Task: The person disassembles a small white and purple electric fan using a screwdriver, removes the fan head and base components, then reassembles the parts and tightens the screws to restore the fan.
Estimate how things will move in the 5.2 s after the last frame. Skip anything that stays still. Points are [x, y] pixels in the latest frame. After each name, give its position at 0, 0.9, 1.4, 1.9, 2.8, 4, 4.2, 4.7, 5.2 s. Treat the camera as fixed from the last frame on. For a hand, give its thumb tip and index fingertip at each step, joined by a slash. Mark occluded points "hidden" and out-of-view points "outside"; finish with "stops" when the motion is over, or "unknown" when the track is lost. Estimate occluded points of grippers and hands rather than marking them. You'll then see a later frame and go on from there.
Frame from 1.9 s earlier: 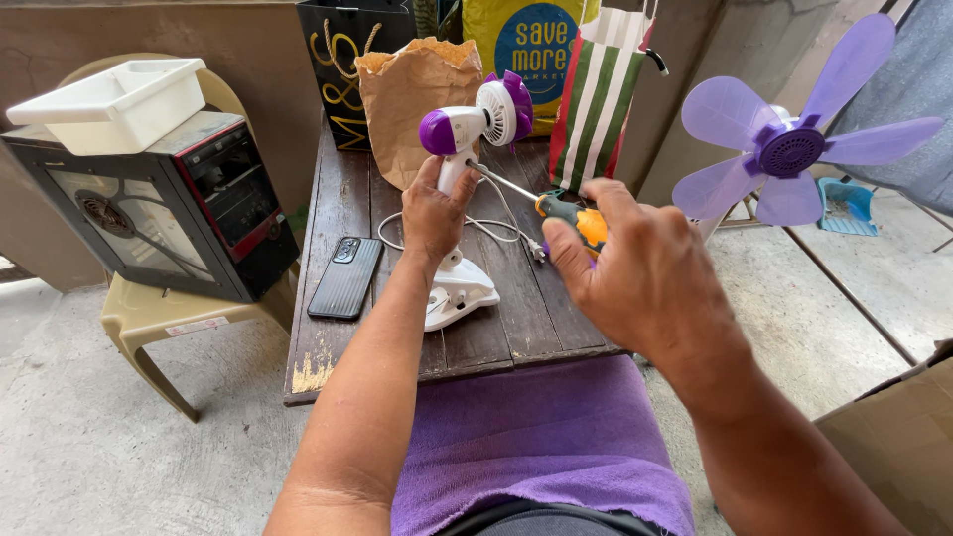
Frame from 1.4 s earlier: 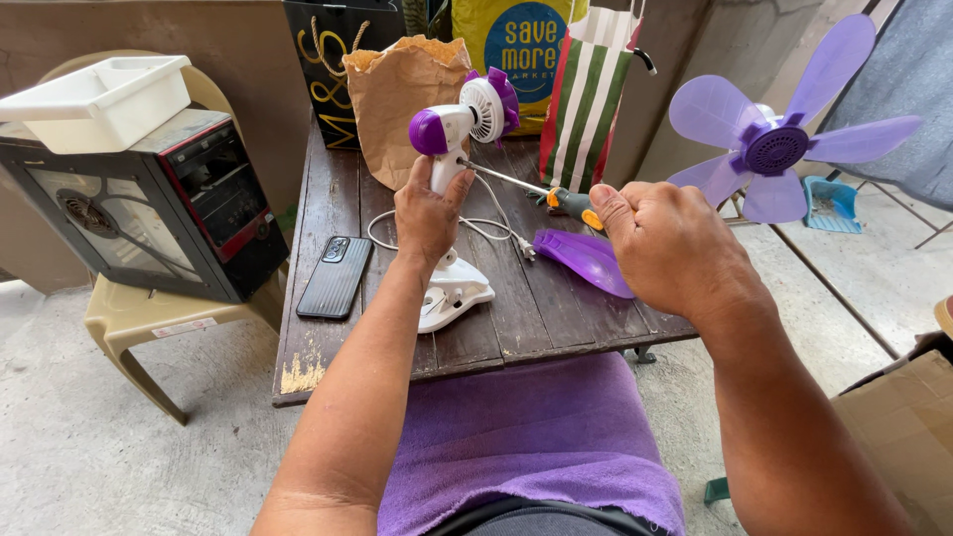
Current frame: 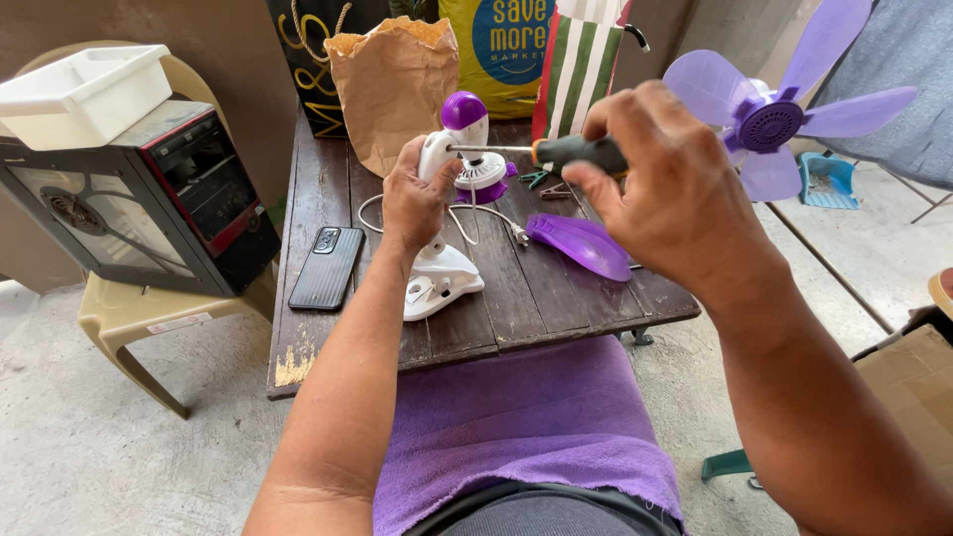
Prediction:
orange and gray screwdriver: [558, 152] [518, 142] [490, 139] [497, 132] [477, 140] [526, 140] [526, 140] [557, 136] [516, 141]
left hand: [463, 161]/[441, 139] [446, 155]/[431, 140] [446, 154]/[431, 141] [446, 156]/[431, 142] [447, 157]/[432, 141] [457, 157]/[442, 136] [463, 169]/[443, 123] [446, 157]/[434, 123] [425, 140]/[428, 130]
right hand: [558, 171]/[591, 131] [539, 162]/[546, 104] [520, 171]/[499, 143] [518, 150]/[496, 113] [524, 179]/[498, 139] [514, 150]/[533, 98] [514, 153]/[529, 107] [536, 146]/[577, 103] [526, 165]/[526, 120]

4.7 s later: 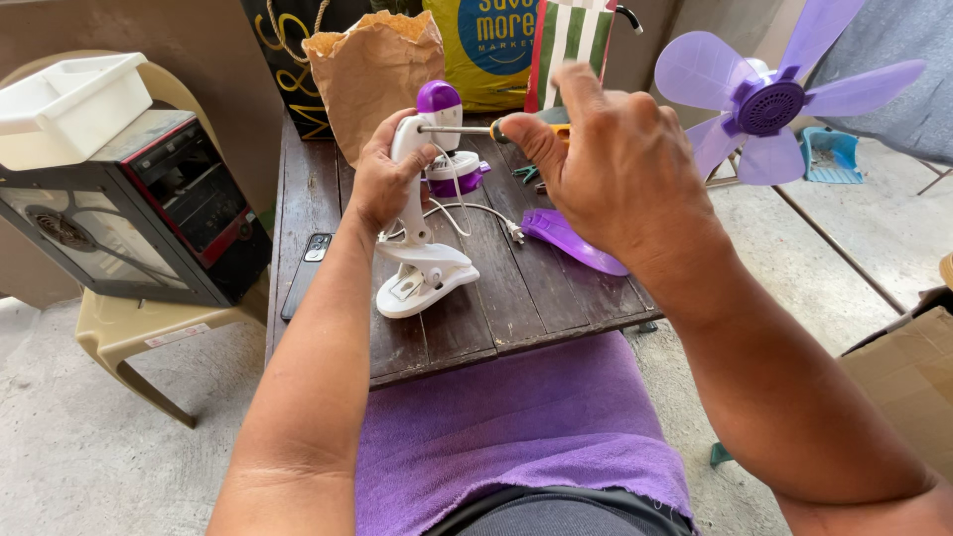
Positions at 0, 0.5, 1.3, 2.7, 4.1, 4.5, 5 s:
orange and gray screwdriver: [545, 124] [501, 132] [509, 117] [518, 272] [499, 257] [500, 247] [504, 261]
white and purple fan motor head: [447, 137] [441, 133] [442, 135] [424, 134] [431, 138] stops
left hand: [433, 150]/[419, 115] [411, 134]/[415, 123] [412, 138]/[418, 132] [408, 158]/[409, 178] [415, 162]/[406, 175] stops
right hand: [523, 135]/[565, 87] [513, 156]/[509, 108] [528, 127]/[548, 93] [530, 288]/[551, 270] [493, 298]/[503, 247] [511, 275]/[509, 247] [521, 274]/[509, 250]

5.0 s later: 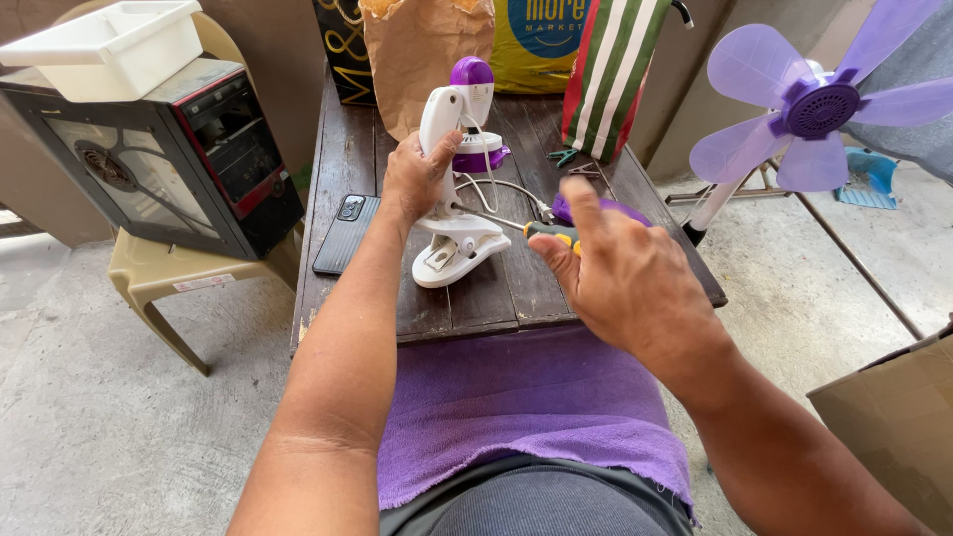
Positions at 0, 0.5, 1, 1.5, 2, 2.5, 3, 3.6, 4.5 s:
orange and gray screwdriver: [545, 232] [535, 228] [538, 227] [534, 221] [532, 222] [500, 221] [534, 218] [539, 230] [525, 208]
left hand: [460, 133]/[448, 147] [458, 133]/[445, 145] [459, 131]/[446, 143] [459, 132]/[445, 144] [460, 134]/[445, 146] [459, 134]/[444, 144] [459, 133]/[446, 145] [461, 135]/[451, 146] [433, 120]/[436, 138]
right hand: [560, 247]/[551, 222] [555, 244]/[581, 232] [554, 251]/[575, 216] [567, 247]/[552, 213] [542, 261]/[522, 230] [532, 258]/[516, 219] [511, 270]/[538, 182] [552, 236]/[568, 225] [551, 234]/[538, 200]

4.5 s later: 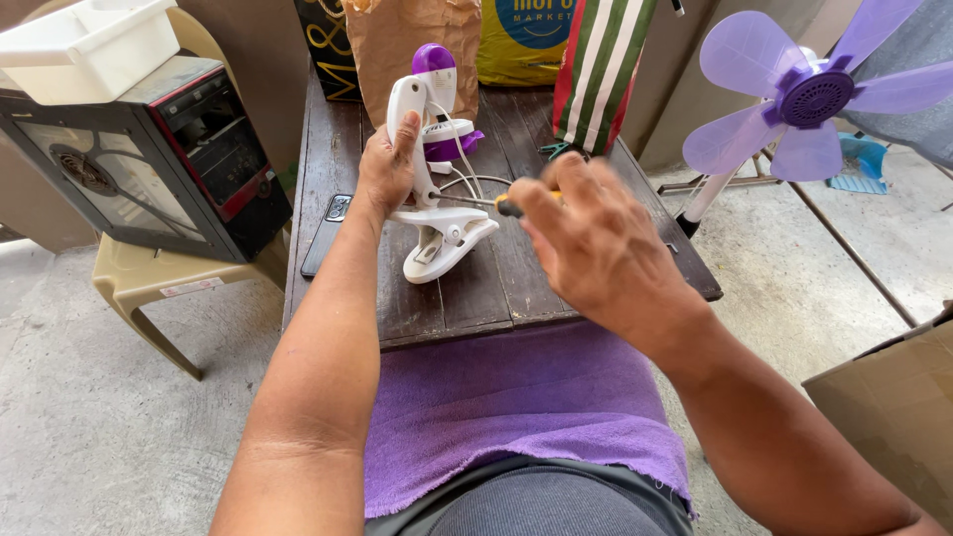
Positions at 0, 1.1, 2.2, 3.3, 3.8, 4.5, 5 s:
orange and gray screwdriver: [509, 204] [627, 223] [517, 227] stops
white and purple fan motor head: [442, 98] [499, 125] [470, 83] [465, 90] [477, 93] stops
white fan clip base: [445, 243] [448, 254] [441, 234] [475, 225] stops
white curved fan arm half with screws: [412, 141] [461, 149] [454, 149] [481, 138] [490, 138] stops
white curved fan arm half: hidden hidden [444, 147] [462, 143] [429, 138] [434, 174] [416, 184]
left hand: [414, 116]/[419, 134] [480, 146]/[467, 158] [447, 151]/[459, 144] [477, 157]/[466, 145] [425, 137]/[446, 147] [423, 154]/[400, 161] [461, 63]/[481, 69]
right hand: [536, 230]/[520, 195] [650, 218]/[670, 209] [460, 118]/[489, 89] [478, 135]/[491, 70] [491, 129]/[506, 69] [498, 129]/[513, 70] [492, 124]/[500, 73]

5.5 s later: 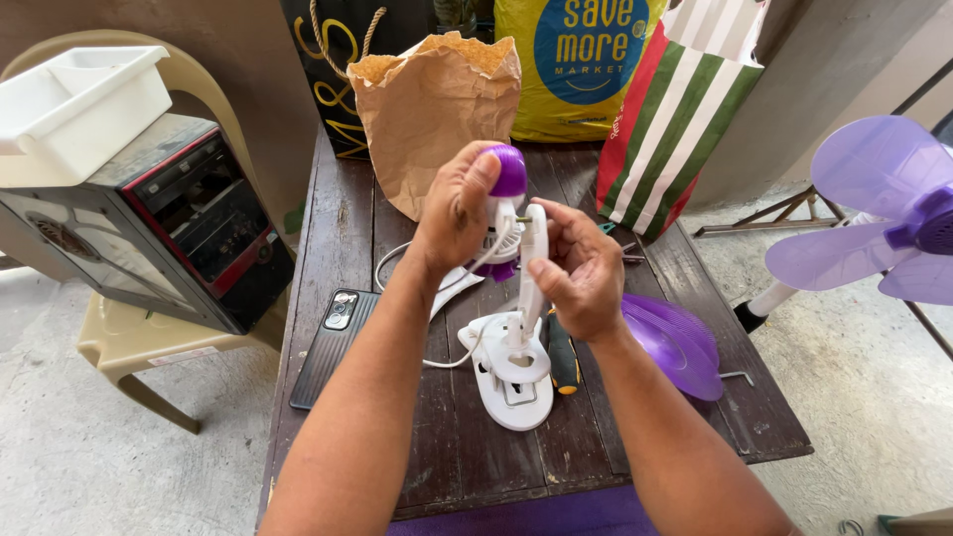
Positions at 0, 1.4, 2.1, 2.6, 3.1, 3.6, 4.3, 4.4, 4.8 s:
white and purple fan motor head: [500, 201] [499, 256] stops
white curved fan arm half with screws: [533, 268] [530, 265] [522, 253] [580, 229] [580, 224] [541, 264] stops
left hand: [486, 153]/[511, 163] [519, 283]/[505, 235] [533, 376]/[517, 319] [523, 345]/[511, 306] [393, 269]/[409, 240] [404, 268]/[409, 246] [299, 282]/[348, 219] [355, 279]/[384, 230] [508, 352]/[502, 313]
right hand: [536, 259]/[536, 203] [531, 270]/[531, 203] [517, 304]/[520, 243] [594, 234]/[574, 206] [589, 231]/[574, 215] [555, 257]/[562, 231] [692, 250]/[658, 241] [610, 259]/[600, 256] [545, 276]/[550, 278]

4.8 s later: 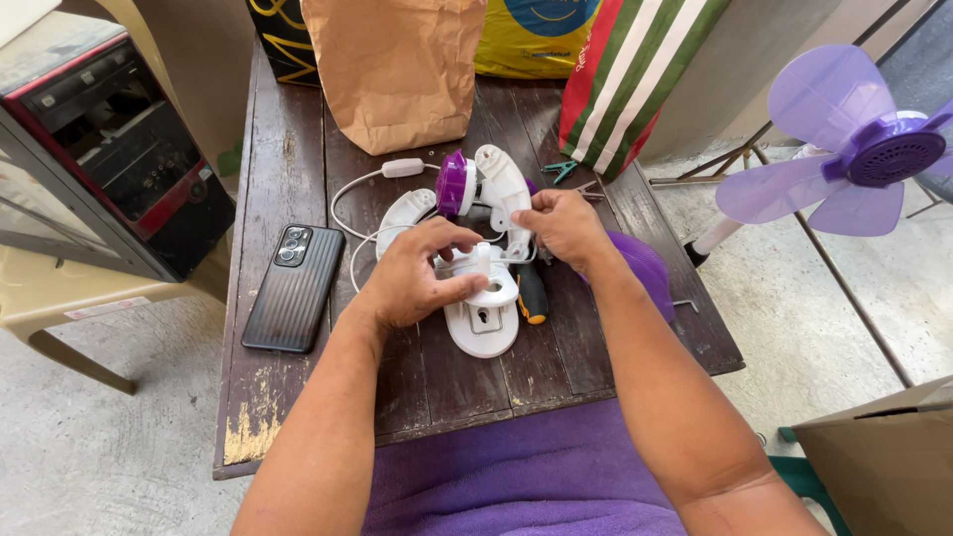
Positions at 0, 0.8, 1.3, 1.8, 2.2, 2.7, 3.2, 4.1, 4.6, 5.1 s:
white curved fan arm half with screws: [508, 195] [517, 174] [522, 178] [524, 181] [515, 178] [509, 177] [501, 178] [510, 185] [514, 189] [517, 191]
white curved fan arm half: [401, 220] [401, 220] [401, 220] [401, 220] [401, 220] [401, 220] [401, 220] [403, 210] [383, 185] [378, 216]
left hand: [480, 284]/[473, 246] [484, 269]/[485, 242] [485, 269]/[486, 241] [486, 272]/[488, 244] [502, 265]/[501, 232] [511, 267]/[505, 244] [508, 266]/[501, 245] [399, 216]/[372, 206] [410, 216]/[379, 201] [386, 237]/[386, 214]
right hand: [513, 212]/[517, 215] [545, 177]/[527, 179] [535, 204]/[530, 187] [526, 212]/[530, 189] [514, 212]/[526, 189] [527, 246]/[517, 186] [509, 248]/[488, 211] [501, 251]/[480, 241] stops

